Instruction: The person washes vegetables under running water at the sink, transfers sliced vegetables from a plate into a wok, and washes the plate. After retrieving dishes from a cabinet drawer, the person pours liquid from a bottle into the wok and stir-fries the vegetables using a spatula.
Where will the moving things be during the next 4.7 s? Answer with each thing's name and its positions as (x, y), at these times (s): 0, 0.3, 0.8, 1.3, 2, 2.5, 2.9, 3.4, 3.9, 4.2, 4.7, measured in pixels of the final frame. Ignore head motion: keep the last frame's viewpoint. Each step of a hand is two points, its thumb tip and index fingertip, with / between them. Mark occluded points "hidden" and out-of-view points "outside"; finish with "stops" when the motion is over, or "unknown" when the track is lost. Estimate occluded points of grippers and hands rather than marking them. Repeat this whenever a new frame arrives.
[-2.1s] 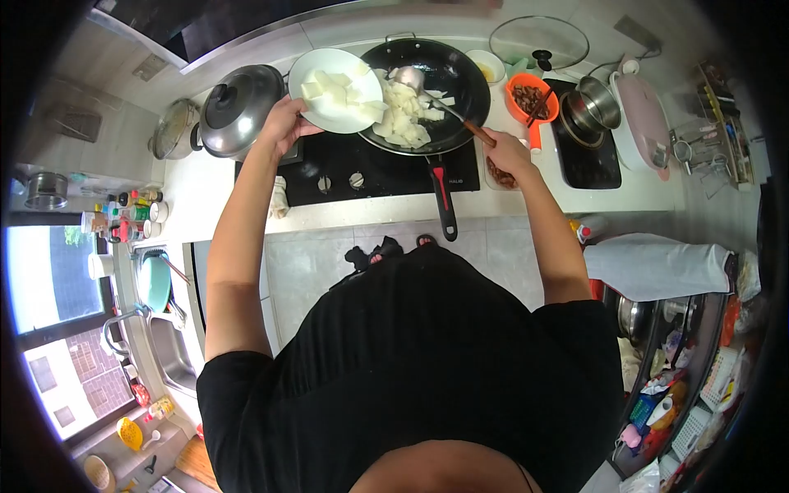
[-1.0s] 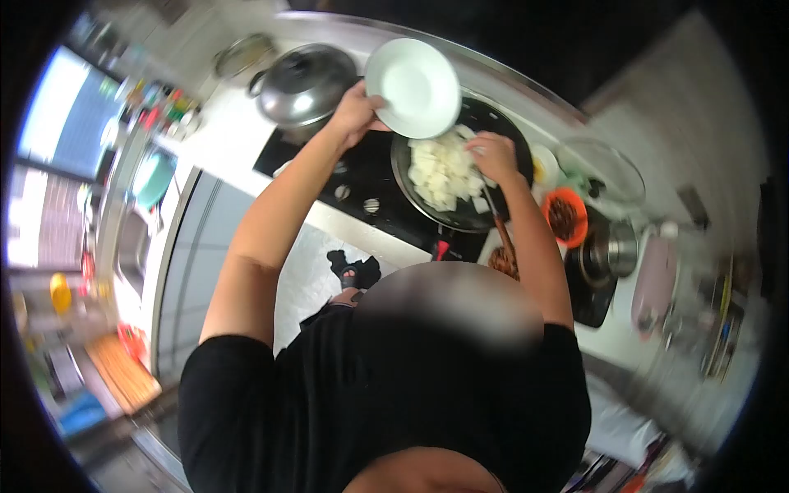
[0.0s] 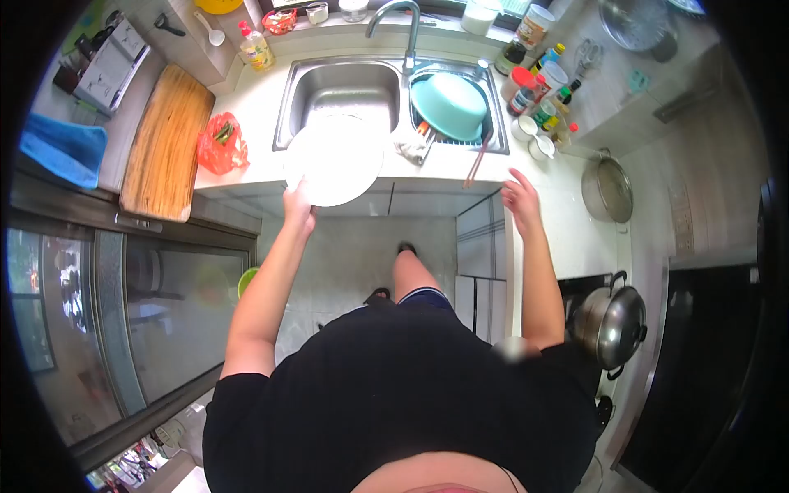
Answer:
white plate: (335, 160) (336, 108) (348, 70) (356, 80) (362, 81) (366, 82) (337, 101) (342, 97) (429, 122) (513, 286) (495, 372)
black-fronted dish drawer with rows of small bowls: hidden hidden hidden hidden hidden hidden hidden (496, 337) (495, 370) (493, 380) (460, 392)
left hand: (304, 176)/(310, 174) (319, 125)/(317, 121) (335, 75)/(329, 80) (339, 79)/(330, 84) (366, 94)/(374, 86) (365, 83)/(360, 82) (330, 95)/(327, 89) (330, 92)/(329, 88) (403, 123)/(401, 116) (499, 280)/(500, 278) (490, 360)/(492, 361)
right hand: (510, 184)/(510, 171) (426, 83)/(435, 83) (423, 70)/(418, 72) (387, 65)/(378, 76) (383, 79)/(385, 78) (413, 61)/(415, 67) (410, 84)/(415, 75) (491, 325)/(494, 323) (496, 392)/(499, 385) (491, 389)/(491, 385) (452, 385)/(452, 382)

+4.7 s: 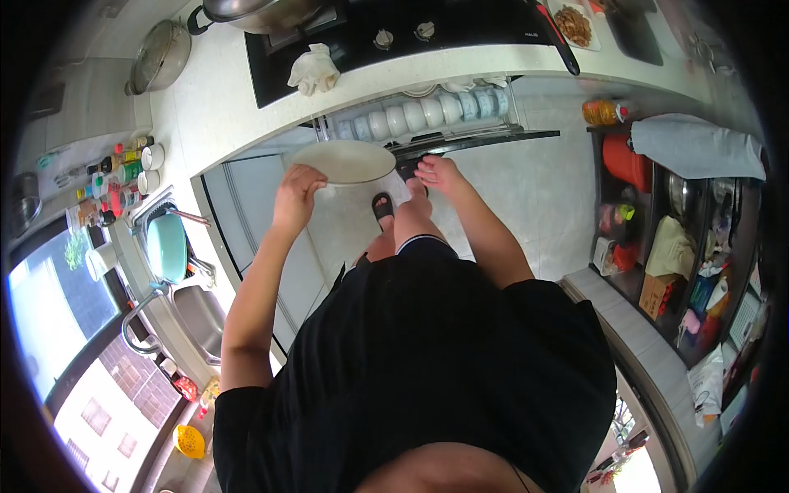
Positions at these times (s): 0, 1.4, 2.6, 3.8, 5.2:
white plate: (341, 163) (379, 108) hidden hidden hidden
black-fronted dish drawer with rows of small bowls: (434, 143) (423, 167) (419, 102) hidden hidden
black-fronted wire drawer for large bowls: hidden hidden hidden (411, 122) (414, 155)
yellow bowl nested in a metal bowl: hidden hidden hidden (417, 107) (420, 126)
left hand: (320, 183)/(321, 181) (336, 212)/(339, 204) (336, 143)/(347, 130) (347, 181)/(349, 176) (364, 166)/(366, 162)
right hand: (423, 159)/(421, 157) (378, 104)/(381, 104) (434, 163)/(429, 157) (419, 124)/(417, 128) (430, 139)/(429, 141)

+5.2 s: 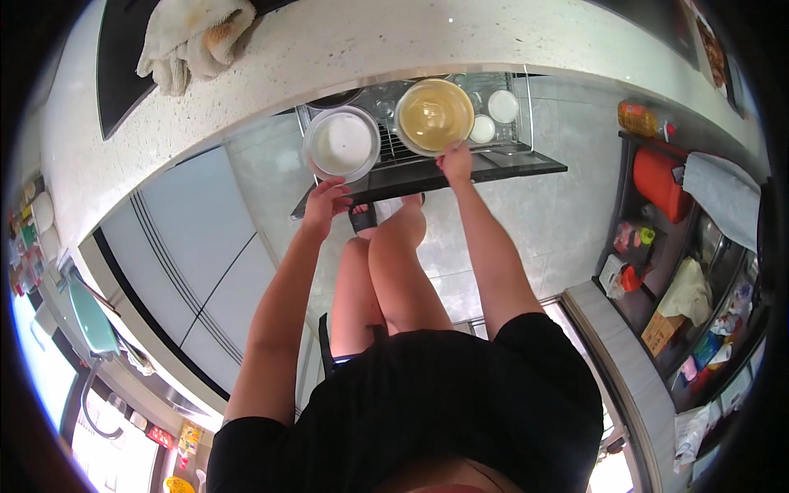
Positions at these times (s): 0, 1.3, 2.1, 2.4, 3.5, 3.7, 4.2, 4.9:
yellow bowl nested in a metal bowl: (434, 117) (456, 110) (459, 113) (481, 122) (427, 118) (419, 120) (374, 190) (374, 190)
white bowl with red rim: hidden (419, 118) (419, 118) (429, 117) (310, 233) (217, 291) (45, 212) (41, 157)
left hand: (338, 189)/(342, 180) (327, 169)/(316, 157) (341, 158)/(327, 138) (423, 151)/(426, 143) (292, 298)/(299, 291) (218, 358)/(221, 355) (57, 269)/(50, 263) (54, 221)/(38, 203)
right hand: (448, 142)/(446, 142) (470, 135)/(469, 134) (471, 144)/(470, 141) (493, 157)/(496, 152) (443, 136)/(456, 140) (433, 142)/(436, 141) (481, 371)/(476, 349) (555, 448)/(557, 432)

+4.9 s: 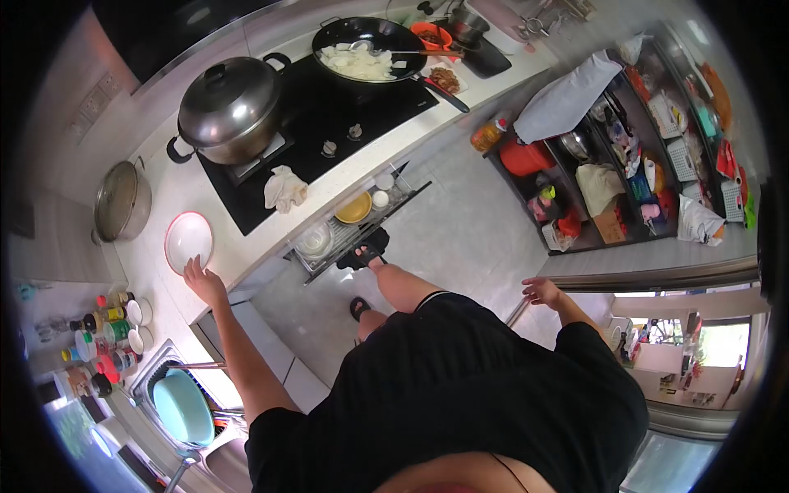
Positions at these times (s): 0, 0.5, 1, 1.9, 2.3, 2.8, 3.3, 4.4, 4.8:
metal spatula with wooden handle: (413, 52) (413, 52) (413, 43) (437, 30) (424, 35) (410, 40) (408, 41) (420, 26) (402, 32)
sliced white vegetables: (359, 62) (359, 62) (359, 62) (382, 52) (371, 56) (356, 64) (370, 60) (374, 55) (354, 65)
left hand: (206, 271)/(199, 257) (366, 227)/(358, 206) (454, 96)/(447, 98) (450, 95)/(441, 98) (446, 100)/(437, 101) (434, 108)/(423, 107) (428, 111)/(416, 110) stops
right hand: (528, 290)/(522, 285) (506, 126)/(503, 123) (435, 48)/(436, 49) (471, 34)/(454, 27) (455, 38)/(441, 32) (432, 40)/(423, 39) (442, 40)/(430, 34) (451, 20)/(442, 20) (428, 31)/(418, 31)

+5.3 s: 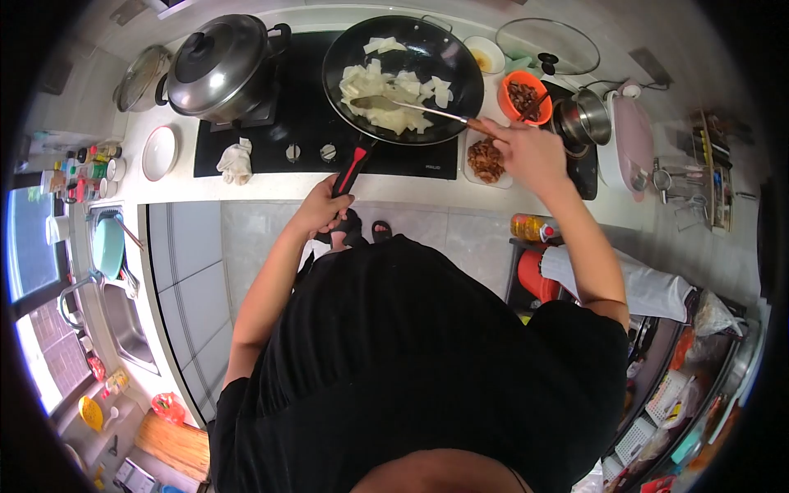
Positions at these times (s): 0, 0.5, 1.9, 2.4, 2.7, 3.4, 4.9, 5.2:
metal spatula with wooden handle: (446, 115) (484, 76) (476, 97) (488, 69) (450, 81) (484, 70) (463, 96) (470, 96)
sliced white vegetables: (390, 95) (398, 81) (399, 99) (389, 80) (385, 79) (395, 81) (408, 97) (401, 93)
left hand: (354, 199)/(354, 185) (347, 197)/(348, 183) (344, 196)/(344, 183) (343, 194)/(344, 181) (343, 195)/(342, 183) stops
right hand: (503, 139)/(487, 118) (517, 101)/(513, 90) (545, 118)/(515, 101) (530, 97)/(522, 84) (484, 99)/(477, 91) (522, 108)/(518, 92) (524, 115)/(500, 100) (514, 112)/(504, 103)

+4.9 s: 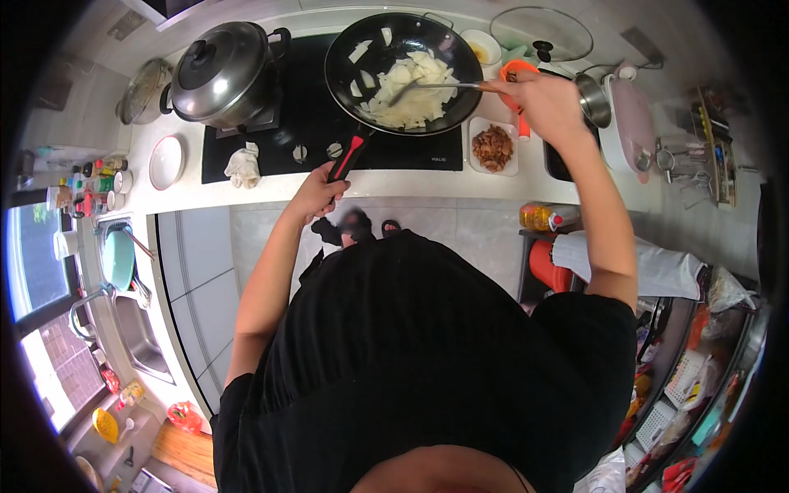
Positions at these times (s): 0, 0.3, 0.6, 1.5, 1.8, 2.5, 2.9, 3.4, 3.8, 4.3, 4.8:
metal spatula with wooden handle: (462, 85) (469, 85) (492, 55) (459, 61) (455, 93) stops
sliced white vegetables: (409, 90) (402, 87) (398, 73) (398, 78) stops
glass sauce bottle with red cap: hidden hidden hidden hidden (83, 202) (91, 174) (81, 164) (60, 147) (85, 124) (274, 70) (351, 31)
left hand: (348, 186)/(344, 177) (349, 186)/(346, 177) (349, 185)/(345, 177) (348, 187)/(345, 176) (291, 195)/(298, 183) (114, 163)/(104, 169) (100, 155)/(98, 155) (116, 115)/(121, 93) (185, 106)/(208, 70) (327, 98)/(345, 75) (358, 48)/(360, 46)
right hand: (523, 97)/(498, 84) (513, 95)/(503, 88) (528, 86)/(522, 73) (499, 107)/(489, 84) (482, 138)/(471, 110) (317, 63)/(328, 35) (165, 86)/(173, 60) (95, 102)/(100, 89) (175, 51)/(192, 38) (466, 114)/(461, 98) (495, 229)/(497, 216)

